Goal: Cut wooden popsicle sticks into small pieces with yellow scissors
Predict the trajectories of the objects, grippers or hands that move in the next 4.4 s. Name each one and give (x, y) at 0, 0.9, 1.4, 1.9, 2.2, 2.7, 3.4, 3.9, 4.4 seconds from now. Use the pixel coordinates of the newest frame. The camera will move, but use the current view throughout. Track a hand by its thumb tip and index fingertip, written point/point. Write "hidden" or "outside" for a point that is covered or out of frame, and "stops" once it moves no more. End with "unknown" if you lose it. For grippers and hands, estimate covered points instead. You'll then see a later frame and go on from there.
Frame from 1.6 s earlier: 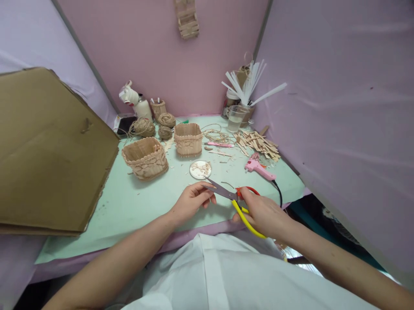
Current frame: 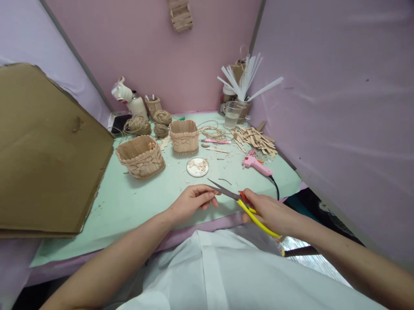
yellow and red handled scissors: (241, 202) (225, 195) (225, 196) (225, 197) (230, 196) (233, 192) (232, 188) (234, 173) (226, 169)
wooden popsicle stick: (215, 195) (206, 195) (209, 195) (209, 196) (209, 195) (209, 196) (209, 194) (210, 196) (212, 203)
left hand: (215, 193)/(220, 195) (207, 187)/(207, 183) (208, 189)/(209, 183) (209, 189)/(210, 185) (210, 189)/(210, 187) (211, 189)/(211, 187) (211, 191)/(211, 184) (212, 194)/(210, 182) (215, 202)/(212, 186)
right hand: (241, 213)/(249, 207) (222, 207)/(229, 199) (222, 209)/(228, 199) (225, 208)/(228, 203) (230, 205)/(235, 205) (231, 201)/(240, 204) (227, 195)/(235, 201) (222, 188)/(229, 184) (216, 192)/(220, 189)

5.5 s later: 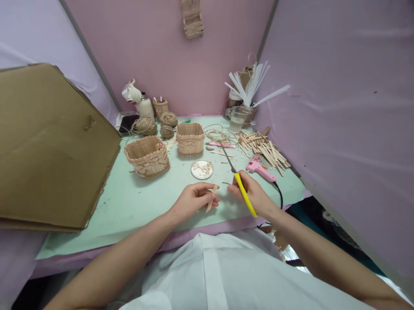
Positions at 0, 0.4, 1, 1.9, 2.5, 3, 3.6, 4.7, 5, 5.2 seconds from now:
yellow and red handled scissors: (237, 177) (241, 196) (235, 192) (227, 193) (225, 192) (223, 191) (220, 189) (216, 184) (219, 184) (234, 177)
wooden popsicle stick: (212, 198) (212, 193) (204, 189) (206, 188) (207, 189) (205, 189) (204, 189) (203, 186) (201, 184) (197, 181)
left hand: (216, 195)/(218, 189) (216, 192)/(219, 189) (208, 182)/(207, 183) (207, 181)/(207, 181) (209, 182)/(207, 182) (208, 182)/(206, 183) (208, 181)/(207, 184) (205, 180)/(205, 181) (203, 179)/(203, 180) (200, 175)/(198, 175)
right hand: (227, 188)/(237, 187) (240, 205)/(246, 196) (230, 200)/(241, 205) (222, 203)/(231, 207) (220, 206)/(229, 207) (218, 204)/(228, 208) (212, 194)/(229, 206) (207, 189)/(224, 199) (212, 185)/(227, 198) (229, 181)/(241, 194)

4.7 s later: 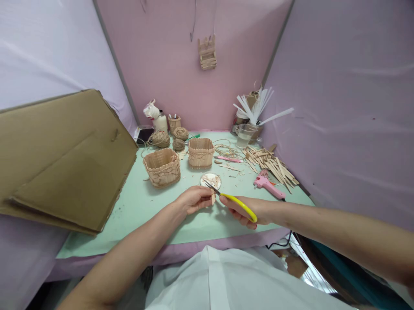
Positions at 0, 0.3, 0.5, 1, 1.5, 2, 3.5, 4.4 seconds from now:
yellow and red handled scissors: (227, 196) (230, 196) (244, 190) (259, 191) (249, 182) (227, 191) (226, 201) (226, 204)
wooden popsicle stick: (213, 197) (212, 196) (208, 192) (202, 183) (197, 179) (199, 180) (203, 191) (208, 195)
left hand: (215, 192)/(215, 193) (214, 191)/(213, 191) (211, 186)/(209, 186) (206, 183)/(202, 175) (200, 177)/(199, 171) (203, 182)/(201, 179) (209, 186)/(210, 186) (214, 190)/(213, 191)
right hand: (218, 200)/(234, 212) (223, 196)/(238, 210) (239, 193)/(251, 208) (251, 198)/(253, 206) (239, 191)/(243, 192) (223, 198)/(229, 200) (223, 212)/(227, 215) (224, 214)/(229, 221)

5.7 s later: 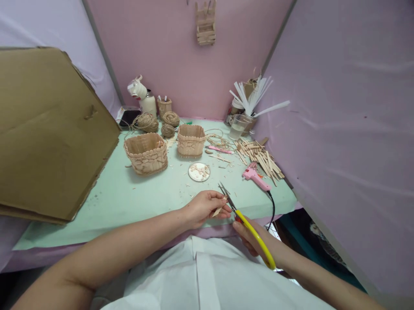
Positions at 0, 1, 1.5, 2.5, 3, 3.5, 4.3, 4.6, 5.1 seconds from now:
yellow and red handled scissors: (239, 214) (241, 224) (240, 234) (235, 215) (230, 216) (231, 218) (237, 220) (233, 220) (232, 219)
wooden popsicle stick: (218, 210) (221, 214) (215, 219) (212, 204) (216, 208) (218, 212) (215, 224) (212, 211) (213, 212)
left hand: (230, 199)/(227, 201) (228, 212)/(227, 215) (221, 217)/(219, 222) (215, 198)/(215, 196) (218, 202)/(218, 198) (219, 208)/(220, 201) (219, 216)/(216, 216) (215, 209)/(214, 208) (214, 208)/(214, 206)
right hand: (234, 224)/(239, 235) (237, 235)/(245, 241) (237, 242)/(244, 247) (231, 223)/(239, 229) (228, 228)/(233, 216) (227, 229)/(236, 222) (236, 233)/(243, 234) (232, 235)/(237, 226) (228, 232)/(236, 220)

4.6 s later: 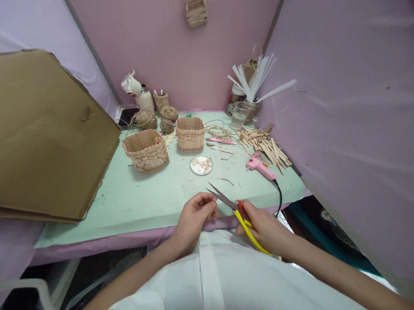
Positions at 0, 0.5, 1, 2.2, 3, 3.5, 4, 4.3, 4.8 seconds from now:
yellow and red handled scissors: (237, 212) (236, 211) (238, 214) (236, 213) (240, 217) stops
left hand: (217, 202)/(216, 201) (216, 201)/(217, 199) (219, 203)/(220, 204) (219, 202)/(219, 201) (220, 207)/(220, 206) (222, 208)/(222, 211) (222, 208)/(222, 208) (220, 209)/(221, 207) (219, 211)/(222, 208)
right hand: (236, 226)/(241, 217) (232, 223)/(240, 211) (237, 224)/(244, 218) (236, 230)/(242, 217) (243, 233)/(245, 220) (246, 230)/(251, 230) (247, 234)/(248, 221) stops

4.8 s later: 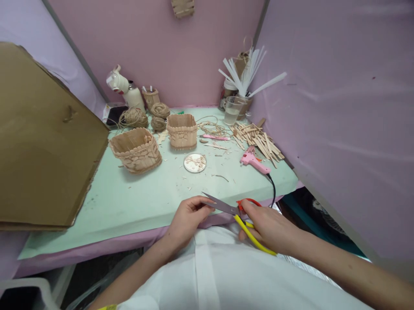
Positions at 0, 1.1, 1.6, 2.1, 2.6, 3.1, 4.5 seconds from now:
yellow and red handled scissors: (237, 214) (235, 200) (229, 203) (229, 204) (232, 208) (236, 188) (229, 164)
wooden popsicle stick: (213, 206) (209, 194) (208, 195) (209, 196) (211, 197) (211, 194) (194, 162)
left hand: (213, 208)/(217, 205) (209, 192)/(210, 192) (209, 192)/(208, 192) (210, 195)/(210, 193) (215, 195)/(215, 196) (214, 193)/(213, 192) (196, 168)/(198, 168)
right hand: (240, 227)/(243, 217) (234, 214)/(244, 212) (226, 216)/(233, 205) (227, 218)/(234, 207) (234, 216)/(237, 212) (231, 199)/(239, 202) (220, 179)/(230, 184)

